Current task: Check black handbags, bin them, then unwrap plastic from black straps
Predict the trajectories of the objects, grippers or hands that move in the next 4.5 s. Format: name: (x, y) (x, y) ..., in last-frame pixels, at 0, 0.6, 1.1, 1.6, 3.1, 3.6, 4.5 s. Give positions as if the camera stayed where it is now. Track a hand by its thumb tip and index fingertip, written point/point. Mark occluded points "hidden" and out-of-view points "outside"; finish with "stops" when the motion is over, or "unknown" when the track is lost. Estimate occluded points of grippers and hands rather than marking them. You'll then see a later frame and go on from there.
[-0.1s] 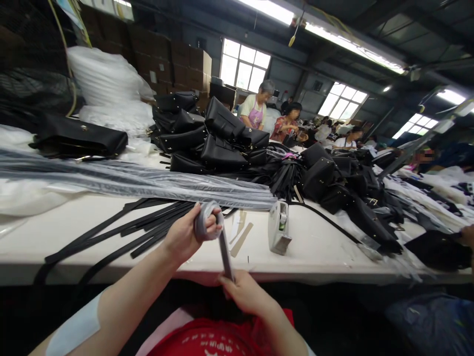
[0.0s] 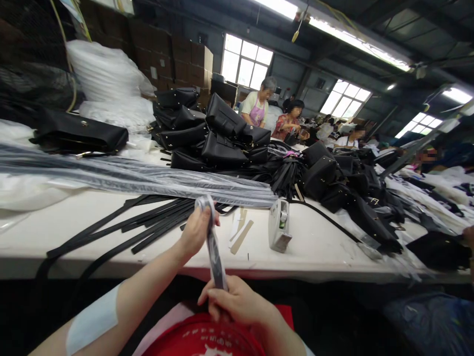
plastic-wrapped black strap: (207, 213) (226, 266) (206, 318) (198, 313) (203, 311) (203, 307) (205, 305)
small white paper strip: (236, 234) (236, 234) (236, 234) (236, 234) (235, 245) (270, 217) (207, 290)
left hand: (209, 209)/(218, 210) (228, 248)/(227, 283) (218, 281)/(217, 294) (212, 279)/(212, 290) (217, 278)/(216, 289) (215, 275)/(217, 287) (215, 275)/(218, 288)
right hand: (212, 288)/(204, 301) (233, 267)/(226, 269) (214, 295)/(216, 301) (235, 251)/(236, 239) (235, 253)/(237, 241) (272, 234)/(268, 230) (220, 315)/(216, 303)

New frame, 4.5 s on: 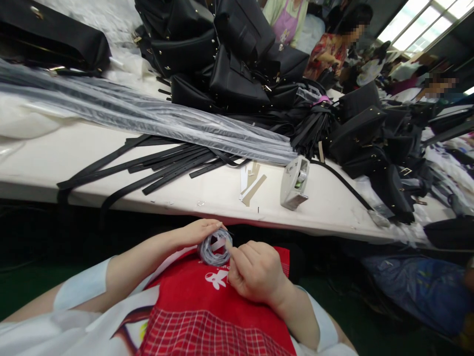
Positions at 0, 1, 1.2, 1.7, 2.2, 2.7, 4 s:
plastic-wrapped black strap: (216, 247) (218, 251) (218, 252) (223, 261) (224, 260) (225, 259) (240, 233)
small white paper strip: (219, 243) (227, 247) (228, 246) (238, 240) (239, 237) (234, 243) (244, 232)
left hand: (225, 225)/(227, 234) (229, 228)/(233, 233) (231, 231)/(234, 236) (236, 244)/(235, 249) (236, 242)/(232, 240) (234, 248)/(234, 239) (244, 225)/(242, 221)
right hand: (232, 263)/(228, 252) (233, 258)/(237, 261) (237, 248)/(240, 251) (237, 228)/(232, 243) (240, 239)/(237, 244) (235, 241)/(235, 244) (303, 205)/(299, 212)

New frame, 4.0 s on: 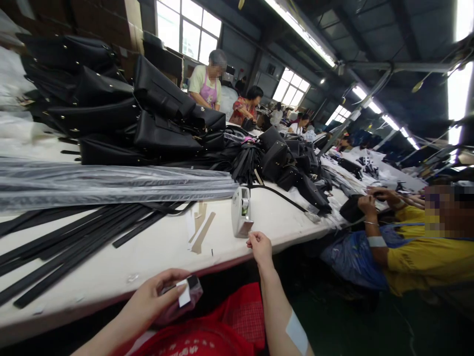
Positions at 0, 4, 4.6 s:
plastic-wrapped black strap: hidden (67, 231) (119, 304)
left hand: (187, 283)/(189, 278) (102, 235)/(114, 223) outside

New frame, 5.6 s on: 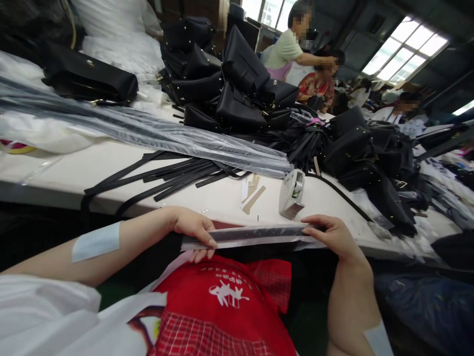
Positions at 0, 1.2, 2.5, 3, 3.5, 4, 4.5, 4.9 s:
plastic-wrapped black strap: (256, 235) (244, 223) (237, 210) (218, 157) (235, 198) (222, 176) (240, 197) (242, 217)
left hand: (219, 245)/(209, 260) (246, 210)/(252, 232) (237, 193)/(240, 225) (206, 134)/(225, 147) (244, 208)/(233, 211) (216, 158)/(229, 169) (247, 208)/(240, 213) (243, 210)/(234, 232)
right hand: (302, 231)/(301, 223) (244, 227)/(244, 209) (245, 221)/(243, 203) (239, 214)/(240, 201) (274, 213)/(262, 220) (246, 219)/(244, 218) (258, 207)/(249, 212) (266, 212)/(260, 202)

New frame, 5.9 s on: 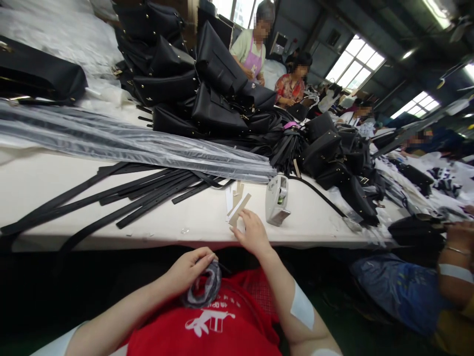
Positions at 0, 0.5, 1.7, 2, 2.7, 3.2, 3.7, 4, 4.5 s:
plastic-wrapped black strap: (202, 284) (201, 285) (197, 280) (196, 281) (200, 288) (200, 288) (208, 283) (206, 282) (212, 264)
small white paper strip: (241, 224) (245, 224) (212, 277) (205, 274) (213, 267) (211, 264) (219, 268) (214, 269) (218, 254)
left hand: (216, 256)/(215, 264) (218, 253)/(216, 262) (199, 255)/(202, 258) (198, 256)/(201, 260) (210, 274)/(204, 274) (208, 270)/(202, 276) (217, 277)/(213, 267) (218, 272)/(212, 272) (222, 244)/(220, 245)
right hand: (231, 231)/(233, 221) (246, 215)/(243, 212) (231, 275)/(236, 288) (213, 277)/(220, 284) (216, 245)/(211, 267) (215, 260)/(213, 270) (218, 272)/(214, 272) (219, 269)/(209, 267) (222, 281)/(220, 246)

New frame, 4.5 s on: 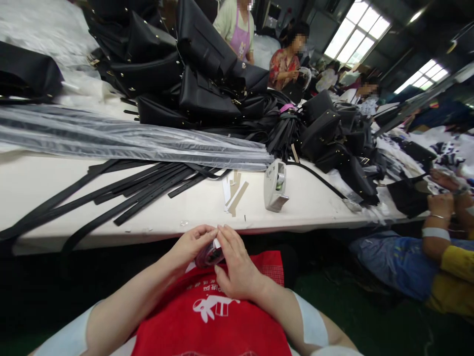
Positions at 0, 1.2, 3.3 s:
plastic-wrapped black strap: (210, 252) (224, 230) hidden
small white paper strip: (216, 242) (229, 234) hidden
left hand: (219, 232)/(218, 234) (232, 230)/(228, 225) unknown
right hand: (222, 267)/(217, 234) (235, 240)/(231, 248) (321, 213)/(314, 214)

